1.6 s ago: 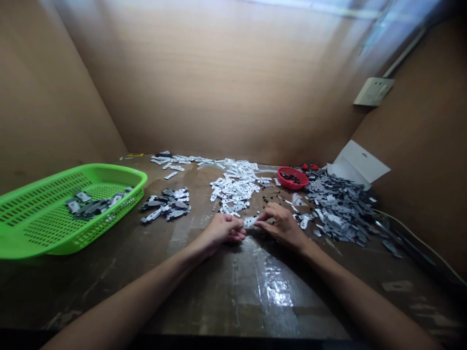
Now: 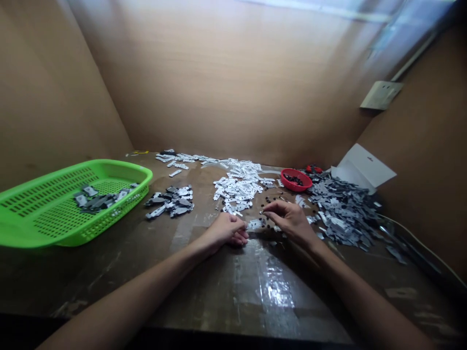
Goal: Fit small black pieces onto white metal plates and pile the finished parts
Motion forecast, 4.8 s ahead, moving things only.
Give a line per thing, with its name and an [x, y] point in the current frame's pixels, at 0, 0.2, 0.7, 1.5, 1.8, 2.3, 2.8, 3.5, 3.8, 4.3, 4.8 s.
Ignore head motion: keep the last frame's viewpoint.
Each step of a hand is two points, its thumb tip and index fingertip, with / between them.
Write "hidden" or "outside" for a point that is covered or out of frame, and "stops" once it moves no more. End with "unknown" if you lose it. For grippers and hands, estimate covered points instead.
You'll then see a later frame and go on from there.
white slotted metal plate: hidden hidden hidden hidden hidden hidden hidden [266, 206] [257, 220] stops
small black piece: [261, 212] [250, 218] [248, 226] [248, 226] [250, 226] [250, 225] [250, 225] [254, 225] hidden hidden hidden
right hand: [268, 214]/[264, 212] [258, 223]/[255, 223] [256, 229]/[251, 227] [261, 220]/[257, 219] [268, 198]/[263, 196] [256, 192]/[254, 191] [262, 204]/[260, 201] [275, 205]/[271, 203] [266, 214]/[265, 215] [262, 215]/[262, 216] [264, 215]/[261, 218]

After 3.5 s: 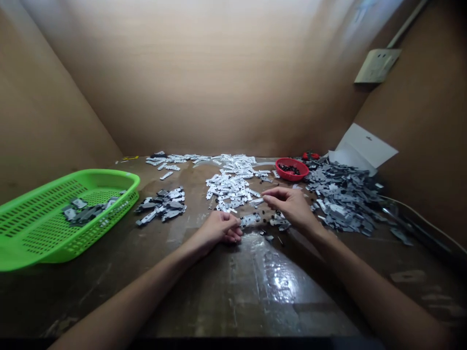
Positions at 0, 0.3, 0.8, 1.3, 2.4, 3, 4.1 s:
white slotted metal plate: [257, 201] [249, 216] [245, 218] [246, 216] hidden hidden hidden
left hand: [243, 221]/[240, 229] [243, 221]/[240, 229] [242, 221]/[240, 228] [242, 217]/[239, 225] [187, 195]/[191, 195] [208, 195]/[214, 193] [241, 216]/[243, 213]
right hand: [265, 199]/[263, 197] [257, 209]/[257, 211] [253, 211]/[255, 212] [255, 210]/[255, 213] [288, 182]/[287, 176] [317, 187]/[314, 180] [252, 217]/[243, 199]

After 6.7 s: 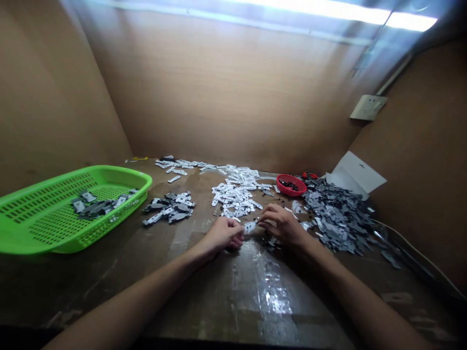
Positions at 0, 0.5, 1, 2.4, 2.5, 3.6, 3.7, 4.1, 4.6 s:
white slotted metal plate: hidden hidden hidden hidden hidden hidden hidden [262, 199] [264, 210]
right hand: [262, 224]/[260, 224] [260, 228]/[257, 228] [274, 210]/[269, 208] [256, 225]/[253, 224] [253, 228]/[250, 227] [257, 200]/[254, 201] [255, 200]/[256, 205] [264, 201]/[261, 200] [273, 210]/[272, 209]

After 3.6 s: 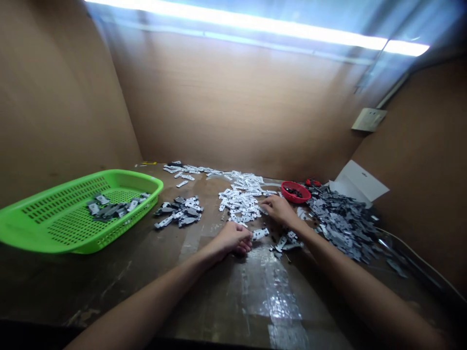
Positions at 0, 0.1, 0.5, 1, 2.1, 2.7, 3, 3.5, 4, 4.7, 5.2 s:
white slotted metal plate: hidden hidden [270, 205] [273, 216] [260, 231] [262, 228] [260, 226] hidden hidden hidden hidden
grey metal plate: hidden hidden hidden hidden hidden hidden hidden hidden [296, 203] [261, 232] [260, 227]
left hand: [254, 236]/[252, 241] [254, 236]/[252, 241] [254, 236]/[252, 241] [256, 236]/[253, 240] [257, 234]/[253, 239] [260, 230]/[255, 236] [260, 229]/[251, 232] [204, 202]/[207, 203] [256, 224]/[257, 224] [262, 238]/[258, 236] [257, 229]/[252, 235]
right hand: [264, 206]/[261, 207] [262, 206]/[262, 211] [272, 207]/[268, 206] [281, 216]/[279, 214] [270, 226]/[267, 226] [271, 225]/[274, 231] [269, 225]/[269, 231] [315, 208]/[316, 199] [299, 207]/[295, 202] [269, 230]/[263, 217] [297, 213]/[294, 212]

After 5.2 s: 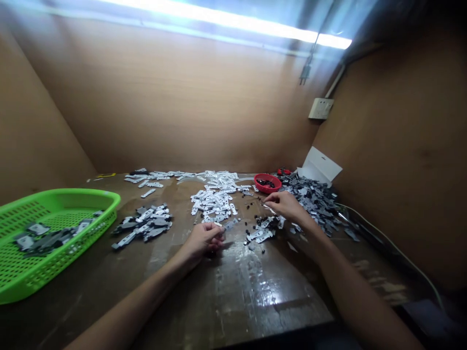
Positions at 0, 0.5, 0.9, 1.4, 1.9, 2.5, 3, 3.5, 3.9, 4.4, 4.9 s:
grey metal plate: [229, 226] [233, 228] [234, 231] [230, 232] [232, 229] [233, 232] [234, 233] [227, 238] [231, 236] [235, 232] [233, 237]
white slotted metal plate: hidden hidden hidden hidden hidden hidden hidden hidden hidden [280, 221] [243, 215]
small black piece: hidden [263, 216] [257, 206] [236, 229] [236, 226] [238, 229] [239, 231] [239, 231] [239, 231] [240, 231] [238, 234]
small black piece: hidden hidden hidden hidden hidden [251, 207] [246, 210] [225, 237] [229, 237] [231, 234] [230, 238]
left hand: [226, 228]/[223, 235] [228, 230]/[224, 238] [229, 235]/[226, 242] [227, 233]/[227, 241] [226, 231]/[225, 239] [229, 233]/[226, 241] [228, 236]/[227, 242] [227, 238]/[226, 243] [227, 237]/[226, 242] [229, 235]/[226, 241] [228, 240]/[227, 244]
right hand: [265, 204]/[263, 204] [268, 215]/[265, 216] [261, 208]/[256, 207] [240, 232]/[239, 230] [259, 207]/[257, 207] [254, 209]/[252, 209] [250, 214]/[248, 211] [234, 239]/[229, 239] [240, 227]/[235, 226] [287, 224]/[278, 218] [254, 211]/[249, 208]

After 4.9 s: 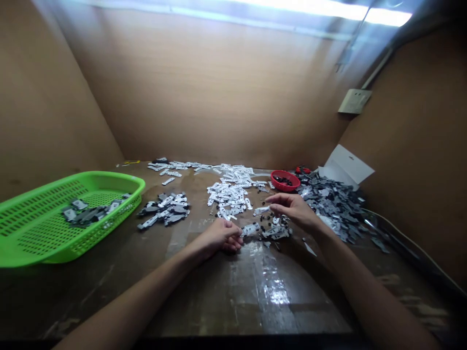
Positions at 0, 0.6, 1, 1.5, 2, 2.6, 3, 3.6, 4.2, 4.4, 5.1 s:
white slotted metal plate: [261, 210] [251, 228] [250, 228] [249, 224] [246, 221] hidden hidden hidden hidden hidden hidden
grey metal plate: hidden hidden hidden hidden hidden hidden [304, 194] [252, 224] [249, 223] [249, 228] [245, 223]
small black piece: hidden hidden hidden hidden hidden hidden hidden hidden [264, 212] [259, 216] [251, 222]
left hand: [244, 232]/[243, 237] [245, 233]/[244, 238] [246, 233]/[243, 238] [245, 227]/[243, 232] [245, 223]/[239, 226] [188, 200]/[191, 198] [217, 199]/[218, 197] [249, 225]/[241, 227] [244, 221]/[240, 229] [245, 225]/[240, 233] [242, 222]/[239, 230]
right hand: [274, 207]/[267, 203] [258, 222]/[256, 222] [257, 222]/[255, 222] [259, 219]/[261, 228] [255, 218]/[261, 225] [313, 193]/[306, 188] [306, 193]/[300, 192] [264, 211]/[259, 205] [268, 212]/[266, 212] [262, 215]/[261, 214] [255, 225]/[254, 224]

